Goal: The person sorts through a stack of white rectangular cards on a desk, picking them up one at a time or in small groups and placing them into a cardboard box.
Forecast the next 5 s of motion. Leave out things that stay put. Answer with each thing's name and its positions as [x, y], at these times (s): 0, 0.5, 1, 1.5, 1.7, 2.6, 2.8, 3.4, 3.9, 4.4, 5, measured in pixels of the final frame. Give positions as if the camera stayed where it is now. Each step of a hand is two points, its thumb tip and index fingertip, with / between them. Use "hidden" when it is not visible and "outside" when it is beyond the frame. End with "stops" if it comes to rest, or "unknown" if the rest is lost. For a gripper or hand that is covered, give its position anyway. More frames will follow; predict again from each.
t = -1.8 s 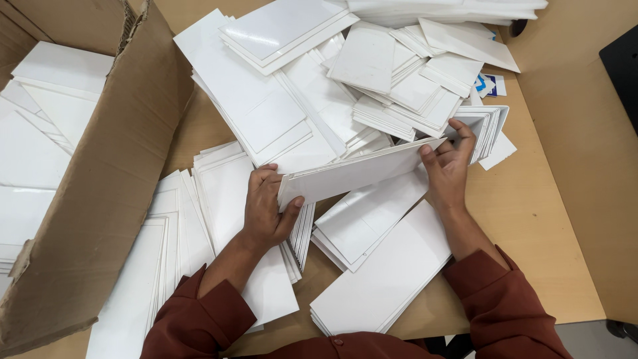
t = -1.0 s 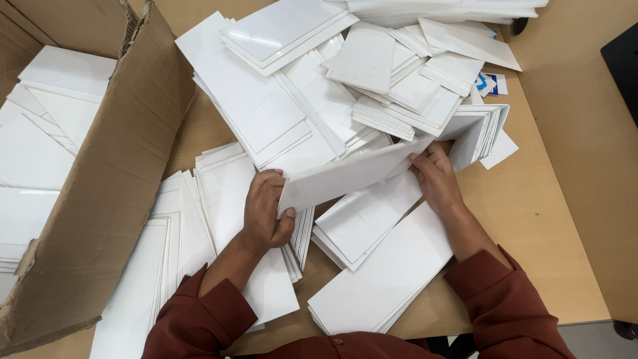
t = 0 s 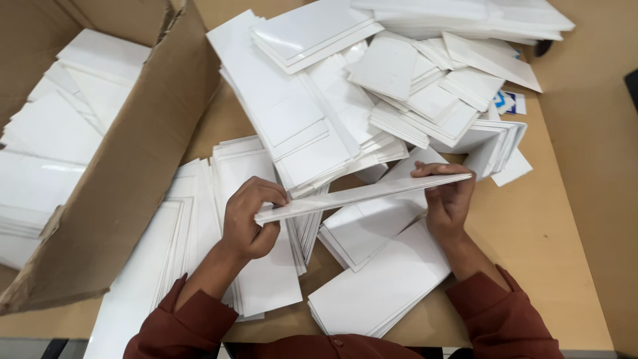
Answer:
bunch of white cards: [363, 196] [367, 193] [369, 182] [36, 80] [48, 87] [74, 100] stops
bunch of white cards: [379, 216] [379, 216] [379, 216] [379, 216] [379, 216] [379, 216] [379, 216] [385, 205] [393, 201] [413, 209] [406, 180]
left hand: [267, 218]/[279, 206] [275, 230]/[276, 212] [278, 213]/[299, 188] outside/[2, 73] [18, 84]/[28, 110] [380, 262]/[371, 198] [373, 261]/[368, 206] [371, 256]/[371, 208] [382, 256]/[390, 200] [369, 244]/[383, 221] [350, 221]/[356, 208]
right hand: [427, 182]/[438, 170] [407, 186]/[422, 166] [411, 198]/[425, 163] [412, 188]/[408, 162] [410, 186]/[406, 163] [384, 195]/[385, 179] [378, 206]/[383, 177] [372, 207]/[388, 180] [385, 215]/[408, 193] [430, 209]/[456, 186] [477, 174]/[505, 147]

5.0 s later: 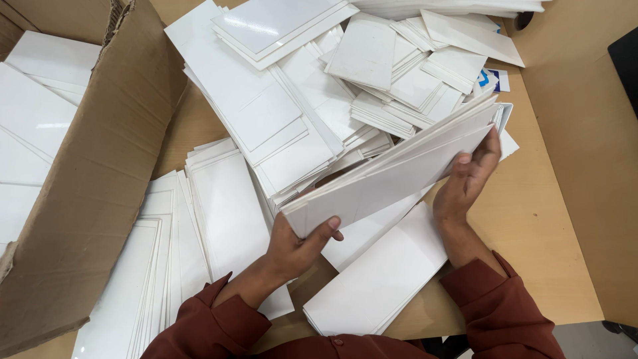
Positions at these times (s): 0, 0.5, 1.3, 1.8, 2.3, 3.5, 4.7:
bunch of white cards: [391, 172] [367, 180] [335, 189] [332, 183] [328, 180] [376, 240] [397, 248]
left hand: [337, 219]/[342, 203] [284, 206]/[294, 195] [231, 205]/[225, 197] [231, 199]/[228, 193] [232, 196]/[235, 177] [333, 277]/[344, 249] [384, 289]/[388, 256]
right hand: [463, 156]/[490, 125] [441, 167]/[471, 140] [412, 175]/[424, 158] [403, 178]/[411, 167] [393, 178]/[407, 157] [405, 163]/[399, 140] [431, 198]/[387, 160]

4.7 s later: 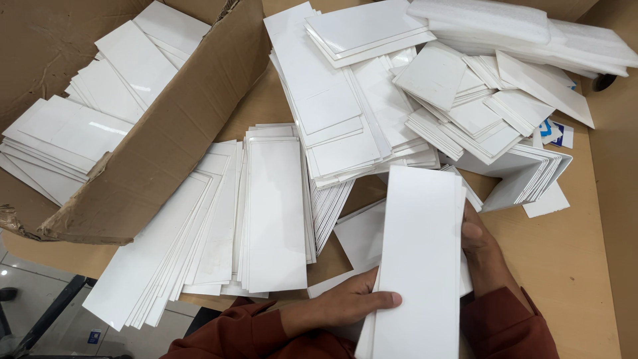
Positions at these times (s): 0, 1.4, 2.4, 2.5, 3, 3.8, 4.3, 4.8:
bunch of white cards: [421, 264] [378, 259] [374, 205] [371, 212] [361, 205] [368, 210] [357, 207] [59, 63]
left hand: [399, 298]/[409, 272] [353, 239]/[400, 262] [290, 223]/[285, 204] [287, 222]/[280, 203] [276, 226]/[280, 215] [294, 238]/[280, 216] [274, 242]/[250, 208] [24, 97]/outside
right hand: [467, 229]/[430, 185] [442, 204]/[435, 171] [438, 203]/[454, 186] [436, 207]/[452, 192] [424, 203]/[436, 182] [423, 203]/[431, 179] [432, 206]/[434, 174] [424, 202]/[402, 188]

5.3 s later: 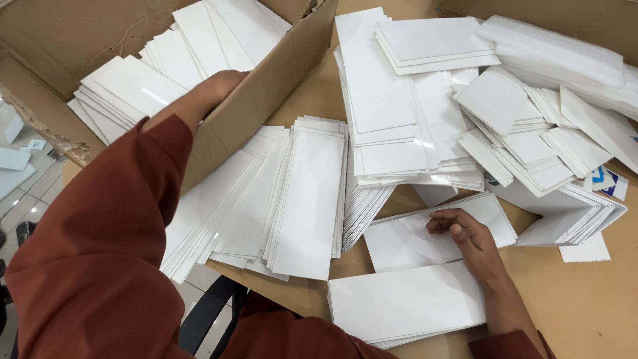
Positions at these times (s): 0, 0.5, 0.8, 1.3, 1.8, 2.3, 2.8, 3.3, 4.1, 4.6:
thick stack of white cards: [407, 306] [407, 306] [407, 306] [407, 306] [419, 308] [418, 305] [416, 306] [423, 291] [449, 312] [458, 310]
thin bunch of white cards: [406, 300] [406, 300] [406, 300] [406, 300] [420, 308] [423, 307] [422, 301] [416, 269] [452, 277] [454, 279]
left hand: [250, 70]/[244, 84] [304, 78]/[309, 67] [438, 267]/[443, 246] [425, 281]/[440, 246] [419, 279]/[435, 250] [414, 280]/[430, 253] [414, 272]/[423, 248] [380, 299]/[389, 249] [393, 329]/[410, 304] [392, 345]/[413, 334]
right hand: [453, 224]/[434, 216] [453, 226]/[433, 220] [466, 228]/[445, 224] [465, 251]/[471, 234] [429, 345]/[489, 313] [434, 345]/[489, 333] [432, 333]/[484, 323] [479, 315]/[516, 286] [506, 318]/[545, 304] [504, 323]/[538, 306]

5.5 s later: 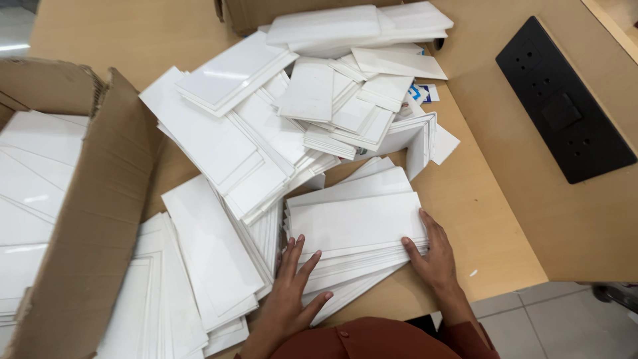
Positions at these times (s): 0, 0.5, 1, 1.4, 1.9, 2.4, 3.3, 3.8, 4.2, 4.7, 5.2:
thin bunch of white cards: [356, 223] [354, 223] [355, 227] [357, 226] [362, 237] [368, 240] [367, 240] [367, 245] stops
left hand: [330, 292]/[316, 251] [316, 265]/[291, 230] [317, 270]/[301, 237] [317, 269]/[303, 238] [316, 268]/[300, 238] [327, 264]/[280, 228] [306, 261]/[300, 246] [308, 265]/[299, 239] [309, 265]/[305, 241] [309, 263]/[309, 250] [306, 266]/[311, 248]
right hand: [403, 238]/[423, 211] [405, 235]/[422, 214] [401, 241]/[423, 218] [404, 243]/[427, 220] [416, 250]/[414, 222] [434, 245]/[434, 233] [418, 233]/[433, 210] [414, 233]/[424, 214] [413, 232]/[422, 214] [415, 231]/[427, 225] [421, 236]/[433, 218]

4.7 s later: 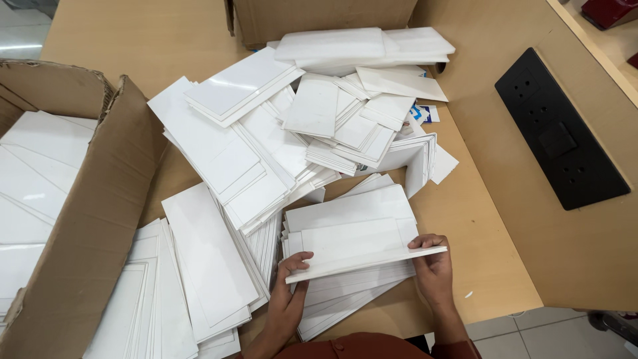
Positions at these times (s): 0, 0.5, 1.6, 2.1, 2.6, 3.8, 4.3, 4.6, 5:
thin bunch of white cards: [366, 265] [366, 265] [366, 247] [332, 255] [33, 184] [33, 214] stops
left hand: [307, 279]/[307, 266] [304, 282]/[310, 264] [305, 285]/[324, 270] [297, 290]/[303, 266] [8, 256]/[26, 225] [315, 297]/[319, 267] [339, 282]/[323, 246] [332, 276]/[312, 240] [320, 266]/[306, 237]
right hand: [413, 250]/[425, 245] [419, 256]/[431, 238] [393, 262]/[401, 220] [379, 256]/[370, 227] [339, 259]/[338, 242] [352, 271]/[346, 255] [396, 250]/[418, 228] [395, 255]/[414, 231] [400, 250]/[420, 227]

